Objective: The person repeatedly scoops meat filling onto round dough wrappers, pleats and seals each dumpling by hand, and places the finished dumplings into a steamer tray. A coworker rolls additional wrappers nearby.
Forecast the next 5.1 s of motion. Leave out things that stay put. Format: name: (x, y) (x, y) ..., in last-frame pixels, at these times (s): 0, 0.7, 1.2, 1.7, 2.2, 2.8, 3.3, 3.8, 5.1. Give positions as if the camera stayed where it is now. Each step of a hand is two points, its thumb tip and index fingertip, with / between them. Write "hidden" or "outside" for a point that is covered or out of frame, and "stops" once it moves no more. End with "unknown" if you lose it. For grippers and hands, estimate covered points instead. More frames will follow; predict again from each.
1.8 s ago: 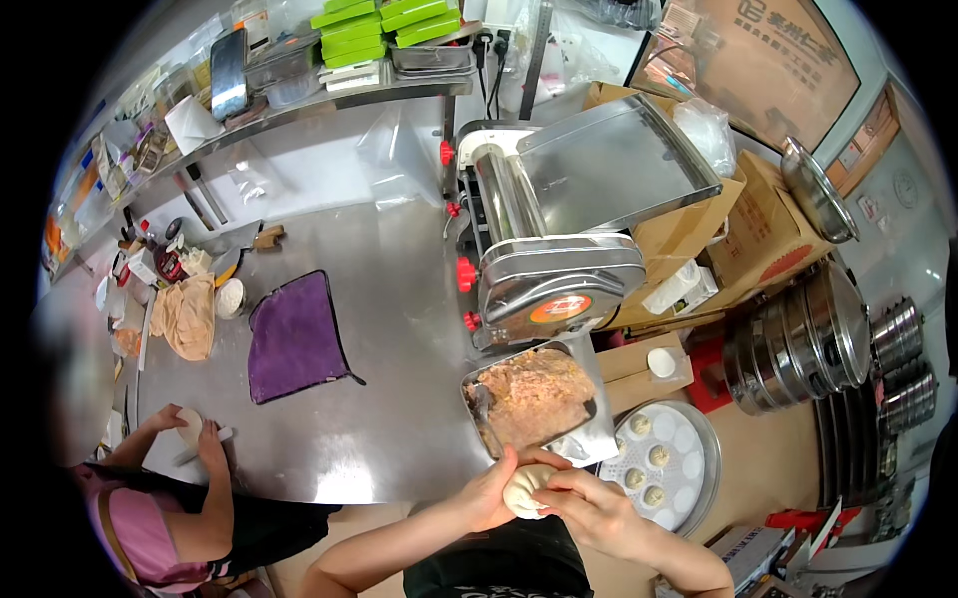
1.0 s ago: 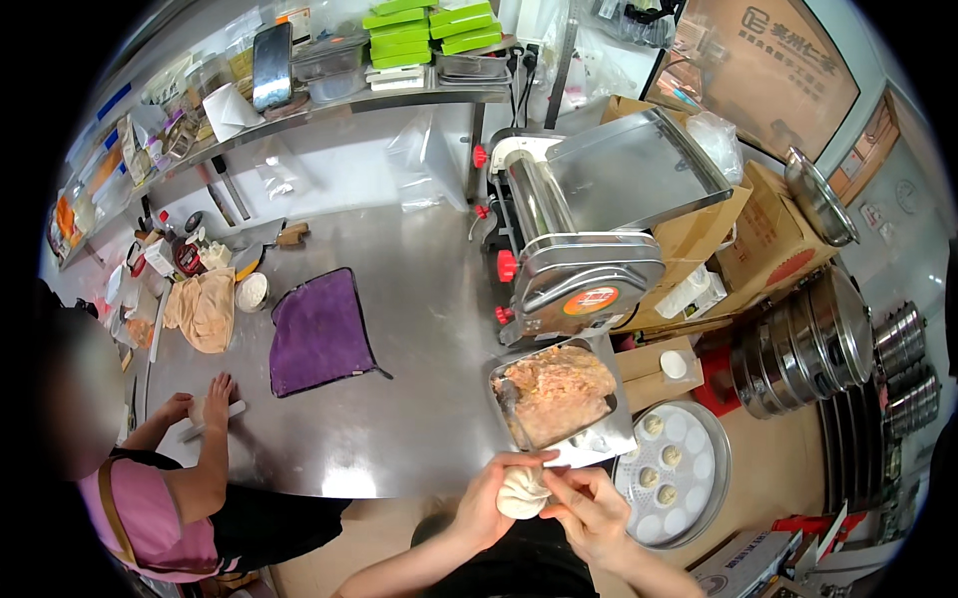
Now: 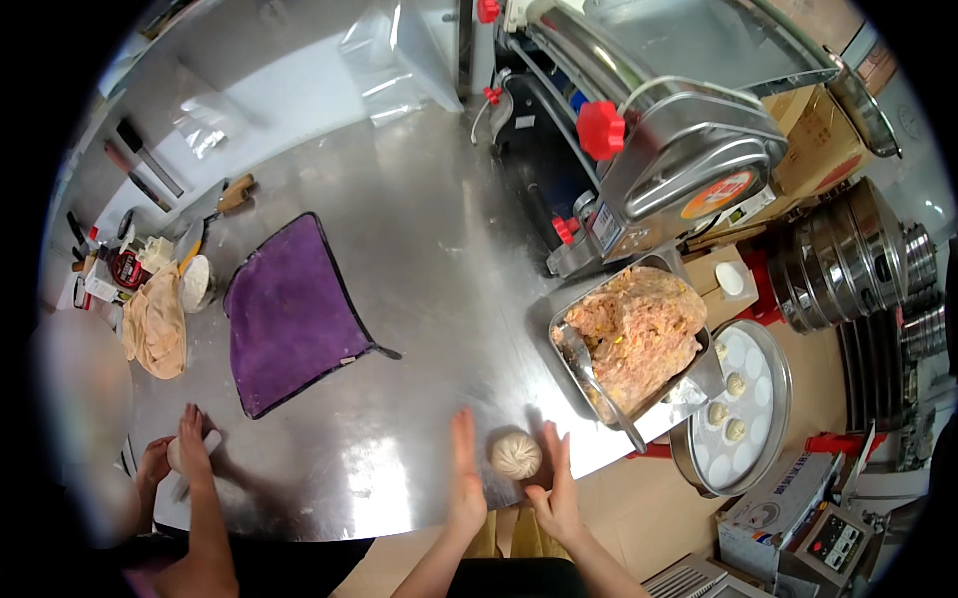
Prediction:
pleated dumpling: (515, 454) (519, 459) (529, 456) (531, 448) (535, 446) stops
left hand: (461, 484)/(452, 418) (504, 477)/(501, 420) (495, 477)/(497, 422) (492, 475)/(494, 421) (501, 473)/(509, 422) (482, 453)/(471, 421) (481, 454)/(469, 427) (481, 455)/(469, 427) (539, 476)/(530, 456)
right hand: (516, 483)/(562, 427) (541, 478)/(537, 430) (567, 471)/(552, 423) (571, 463)/(555, 417) (574, 455)/(553, 414) (613, 426)/(623, 411) (654, 344)/(661, 336) (660, 323)/(665, 315) (549, 462)/(553, 457)

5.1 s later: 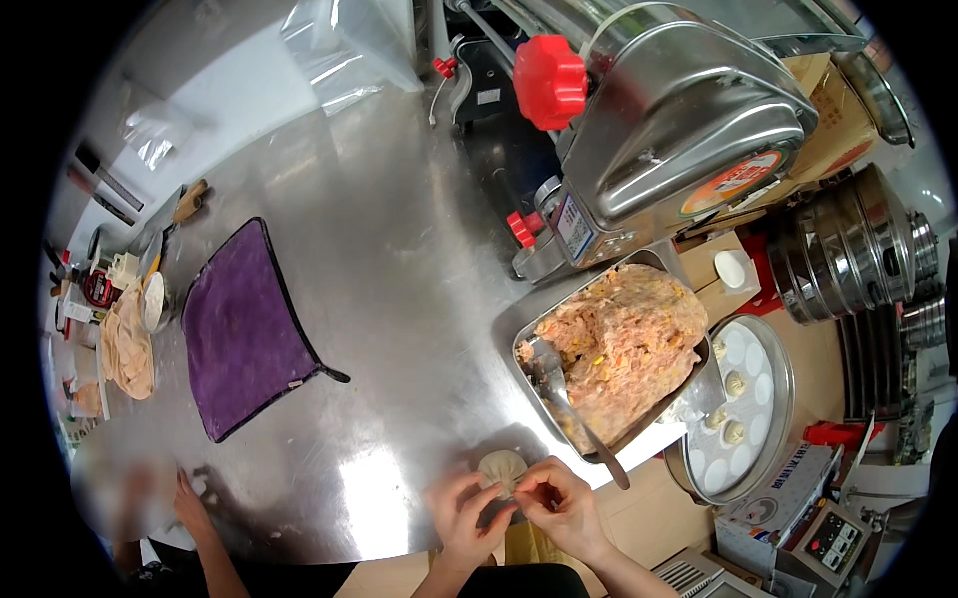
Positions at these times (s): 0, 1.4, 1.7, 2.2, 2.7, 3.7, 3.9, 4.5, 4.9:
pleated dumpling: (501, 472) (554, 525) (710, 463) (683, 427) (693, 430) stops
purple cloth with black underside: (247, 332) (247, 332) (247, 332) (247, 332) (247, 332) (235, 328) (207, 334) (188, 349) (192, 349)
round dough wrapper: hidden hidden hidden hidden hidden hidden (260, 331) (255, 343) (248, 346)
left hand: (510, 505)/(497, 487) (432, 469)/(428, 454) (439, 466)/(420, 454) (445, 459)/(434, 448) (438, 462)/(436, 447) (256, 339)/(267, 328) (162, 361)/(169, 348) (140, 377)/(143, 361) (142, 368)/(147, 362)
right hand: (519, 494)/(522, 489) (539, 544)/(541, 498) (687, 478)/(704, 453) (663, 438)/(679, 422) (606, 541)/(609, 519) (352, 344)/(351, 343) (291, 300)/(297, 292) (245, 313)/(258, 305) (243, 328)/(248, 306)

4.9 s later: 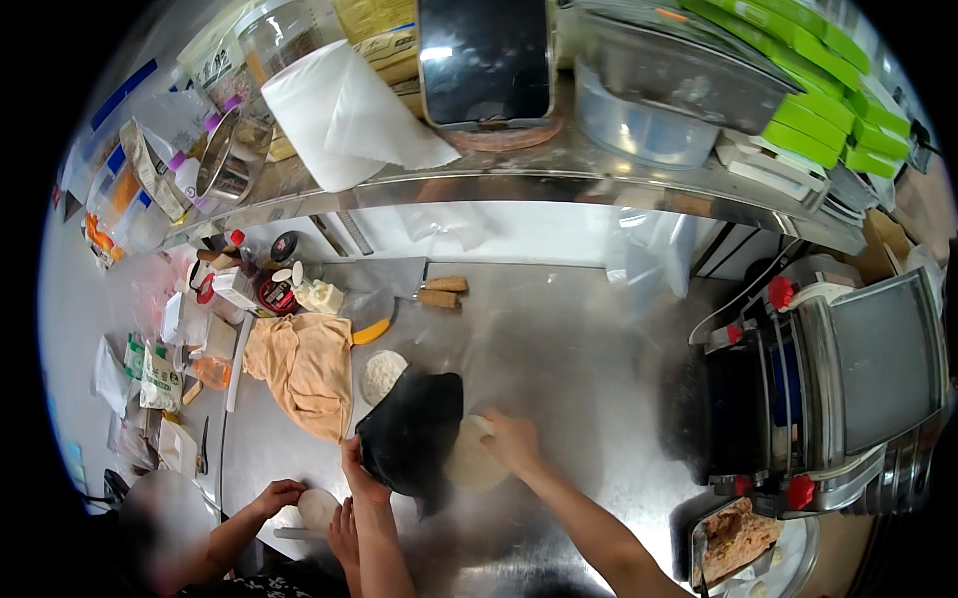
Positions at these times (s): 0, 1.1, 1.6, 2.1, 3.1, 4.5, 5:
purple cloth with black underside: (410, 431) (500, 473) stops
round dough wrapper: (477, 453) (622, 568) outside (643, 589) (652, 561) stops
metal spoon: (705, 561) (705, 561) (705, 561) (709, 552) (785, 549) (775, 555) (770, 561)
left hand: (353, 435)/(362, 433) (619, 506)/(615, 501) (669, 574)/(693, 568) (653, 568)/(672, 558) (656, 543)/(674, 539) (658, 542)/(674, 543) (663, 540)/(669, 550)
right hand: (481, 440)/(488, 421) (632, 581)/(641, 581) (696, 592)/(710, 589) (684, 569)/(698, 551) (753, 577)/(775, 543) (752, 581)/(760, 555) (730, 591)/(750, 568)

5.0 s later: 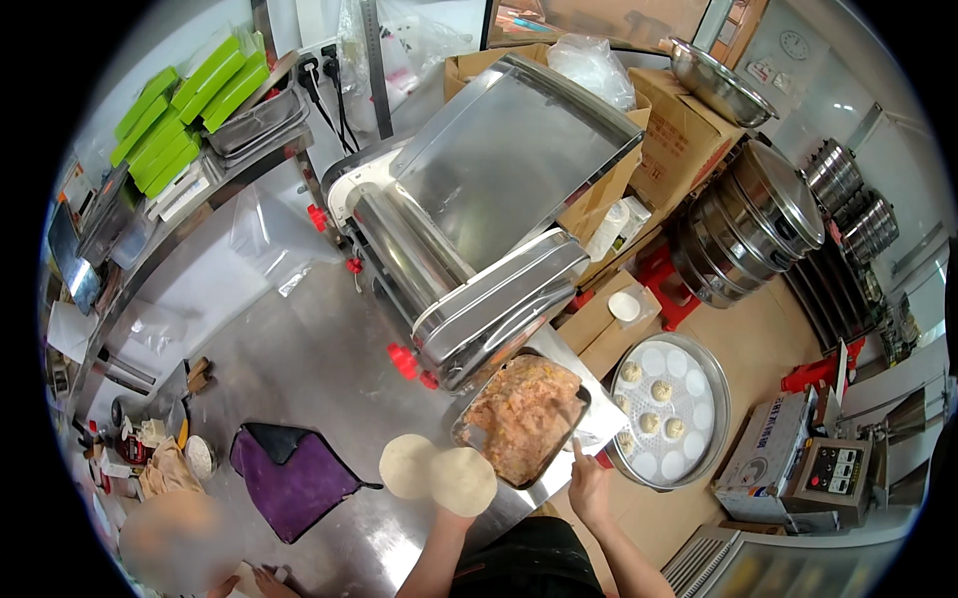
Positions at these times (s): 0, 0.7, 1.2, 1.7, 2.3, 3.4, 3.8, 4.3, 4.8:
round dough wrapper: (463, 481) (463, 481) (463, 481) (450, 461) (469, 465) (469, 474) stops
metal spoon: (569, 423) (565, 441) (534, 451) (528, 462) (495, 470) (502, 485) (584, 412) (558, 437) (559, 436)
left hand: (454, 460)/(461, 466) (451, 461)/(465, 458) (449, 460)/(464, 458) (443, 448)/(457, 433) (449, 441)/(471, 428) (449, 447)/(472, 435) (437, 450)/(458, 436) stops
right hand: (578, 467)/(576, 436) (561, 482)/(564, 453) (541, 492)/(539, 456) (534, 481)/(527, 463) (533, 521)/(516, 487) (535, 525)/(519, 498) (593, 459)/(589, 426) (570, 473)/(566, 448) (566, 468)/(564, 444)

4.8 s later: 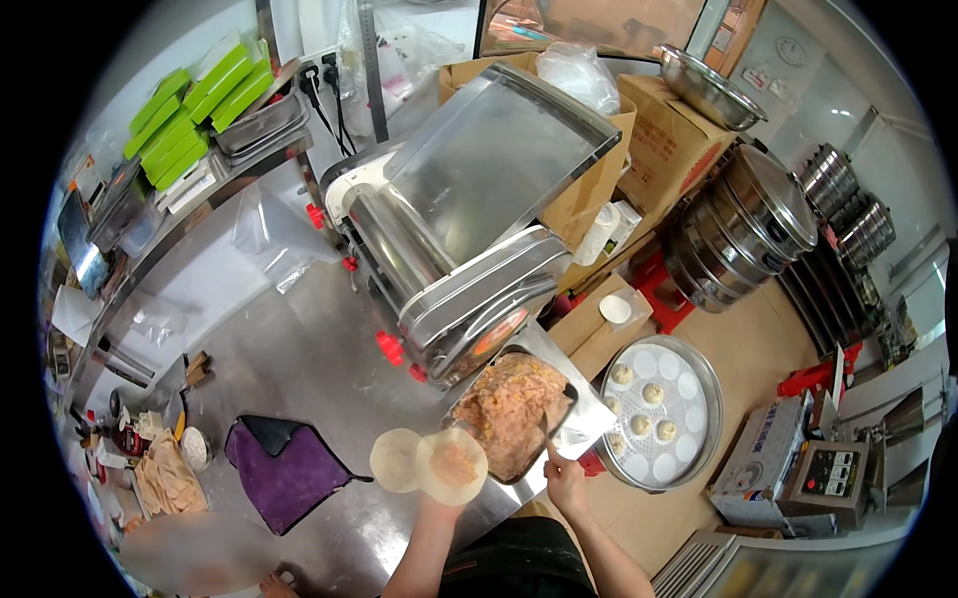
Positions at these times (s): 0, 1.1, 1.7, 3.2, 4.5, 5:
round dough wrapper: (451, 466) (477, 447) (468, 452) (434, 508) (447, 512) (453, 516)
metal spoon: (546, 434) (496, 459) (497, 450) (451, 465) stops
left hand: (425, 444)/(453, 431) (465, 418)/(481, 421) (449, 425)/(469, 419) (407, 516)/(427, 474) (472, 525)/(449, 485) (474, 529)/(454, 488)
right hand: (553, 465)/(551, 442) (530, 511)/(517, 481) (526, 509)/(512, 477) (478, 511)/(477, 508) (487, 517)/(481, 500) (489, 519)/(487, 502)

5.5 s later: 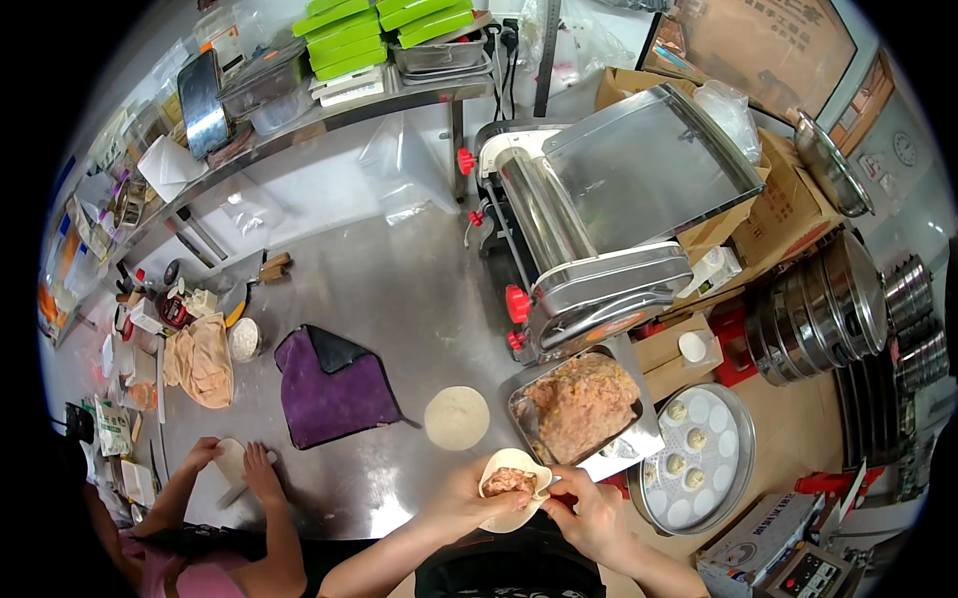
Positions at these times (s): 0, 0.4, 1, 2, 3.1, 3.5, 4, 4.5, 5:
round dough wrapper: (510, 489) (511, 492) (513, 497) (507, 489) (515, 483) (516, 484) (527, 485) (534, 479) (535, 472)
left hand: (528, 497)/(528, 468) (530, 502)/(535, 469) (535, 498)/(545, 472) (522, 484)/(531, 459) (528, 478)/(532, 453) (530, 482)/(538, 457) (537, 483)/(548, 452) (534, 478)/(545, 449) (536, 473)/(547, 445)

